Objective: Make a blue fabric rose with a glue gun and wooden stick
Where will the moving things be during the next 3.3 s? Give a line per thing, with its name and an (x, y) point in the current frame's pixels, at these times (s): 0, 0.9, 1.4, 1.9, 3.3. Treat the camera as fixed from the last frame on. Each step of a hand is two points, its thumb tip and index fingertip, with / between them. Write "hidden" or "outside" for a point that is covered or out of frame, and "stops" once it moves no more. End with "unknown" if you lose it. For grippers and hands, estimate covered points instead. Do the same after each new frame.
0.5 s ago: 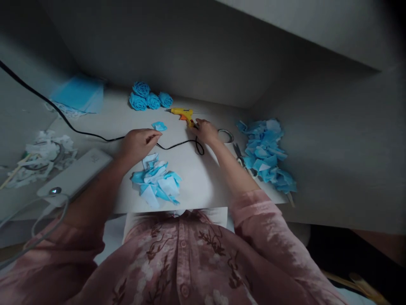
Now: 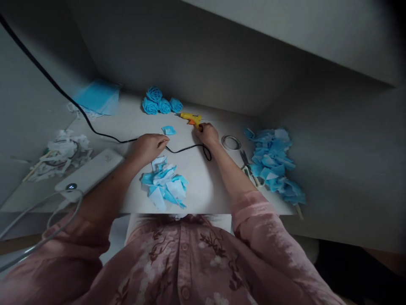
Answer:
yellow hot glue gun: (194, 119) (166, 96) (137, 69) hidden (128, 105)
left hand: (166, 142)/(169, 142) (178, 108)/(180, 114) (135, 88)/(138, 87) unknown
right hand: (197, 127)/(200, 126) (178, 115)/(178, 104) (205, 137)/(201, 129) (212, 150)/(208, 147) (212, 152)/(207, 148)

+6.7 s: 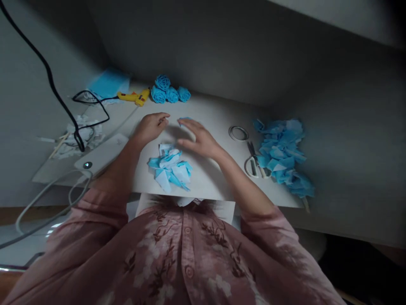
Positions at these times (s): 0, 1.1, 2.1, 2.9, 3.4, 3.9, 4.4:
blue and white fabric square: hidden hidden (197, 140) (211, 126) (197, 133) (202, 136) (192, 132)
left hand: (167, 122)/(170, 117) (188, 135)/(188, 136) (200, 150)/(200, 123) (196, 138)/(201, 130) (191, 134)/(185, 141) (194, 135)/(195, 140) (191, 128)/(184, 138)
right hand: (177, 143)/(173, 123) (213, 136)/(208, 132) (202, 132)/(202, 130) (219, 123)/(219, 119) (205, 130)/(204, 123) (195, 138)/(200, 147) (197, 138)/(201, 147)

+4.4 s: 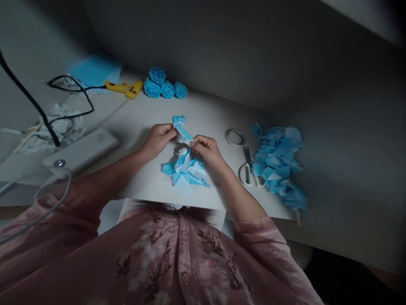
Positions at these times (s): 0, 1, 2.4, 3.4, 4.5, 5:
blue and white fabric square: (183, 133) (191, 140) (185, 137) stops
left hand: (182, 128)/(175, 138) (185, 138)/(174, 145) (185, 132)/(179, 138) (188, 136)/(179, 142) (186, 130)/(176, 140) (185, 128)/(177, 138)
right hand: (188, 141)/(193, 149) (191, 139)/(190, 128) (193, 144)/(185, 141) (192, 136)/(193, 141) (202, 129)/(194, 139) (198, 131)/(196, 141)

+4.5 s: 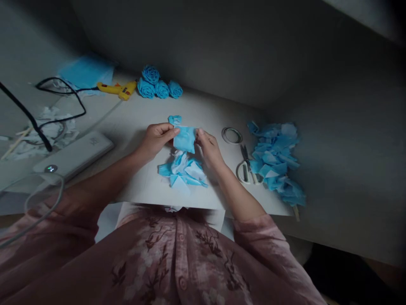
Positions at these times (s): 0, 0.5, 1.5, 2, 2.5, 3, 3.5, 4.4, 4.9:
blue and white fabric square: (185, 140) (183, 138) (194, 129) (197, 124) (196, 124) (187, 134) (186, 135) (195, 124) (194, 125)
left hand: (181, 130)/(172, 140) (180, 128)/(173, 138) (186, 141)/(179, 141) (186, 134)/(182, 138) (184, 132)/(179, 133) (182, 137)/(175, 135) (180, 135)/(174, 134) (191, 129)/(189, 131) (189, 130)/(188, 130)
right hand: (197, 129)/(191, 139) (193, 131)/(192, 141) (198, 130)/(195, 132) (191, 134)/(193, 132) (190, 135)/(192, 133) (196, 130)/(192, 135) (201, 128)/(194, 134) (196, 129)/(193, 131) (193, 132)/(191, 131)

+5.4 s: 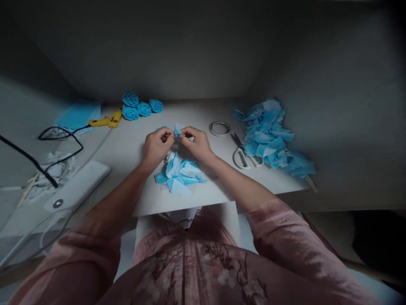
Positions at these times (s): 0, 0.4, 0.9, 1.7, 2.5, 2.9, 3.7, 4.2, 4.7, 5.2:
left hand: (171, 138)/(174, 138) (174, 137)/(174, 138) (172, 138)/(174, 138) (169, 135)/(170, 135) (173, 130)/(170, 132) (176, 130)/(172, 132) (172, 127)/(170, 132) (172, 127)/(168, 133) (170, 125)/(168, 133) (162, 119)/(169, 132)
right hand: (179, 136)/(177, 137) (176, 135)/(178, 137) (176, 134)/(179, 139) (179, 130)/(183, 136) (183, 132)/(185, 135) (181, 131)/(185, 138) (180, 131)/(186, 136) (177, 134)/(184, 139) (173, 140)/(179, 144) (176, 135)/(186, 142)

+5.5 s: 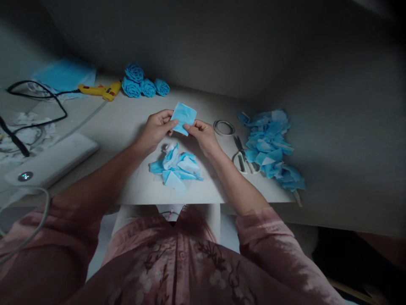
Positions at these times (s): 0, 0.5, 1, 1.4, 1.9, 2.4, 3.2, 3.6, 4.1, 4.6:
blue and white fabric square: (183, 119) (187, 117) (193, 113) (193, 113) (197, 111) (192, 116) (184, 128) (183, 128) (182, 131) (183, 122)
left hand: (184, 120)/(179, 120) (181, 113)/(180, 120) (183, 121)/(177, 126) (182, 125)/(177, 127) (176, 118)/(176, 125) (180, 123)/(175, 128) (182, 122)/(177, 128) (184, 124)/(179, 130) (181, 124)/(179, 127) (179, 110)/(178, 123)
right hand: (182, 123)/(190, 133) (189, 118)/(193, 125) (197, 113)/(200, 123) (198, 113)/(201, 123) (201, 112)/(202, 120) (197, 115)/(198, 122) (177, 130)/(180, 126) (183, 126)/(181, 129) (187, 124)/(185, 128) (186, 121)/(187, 127)

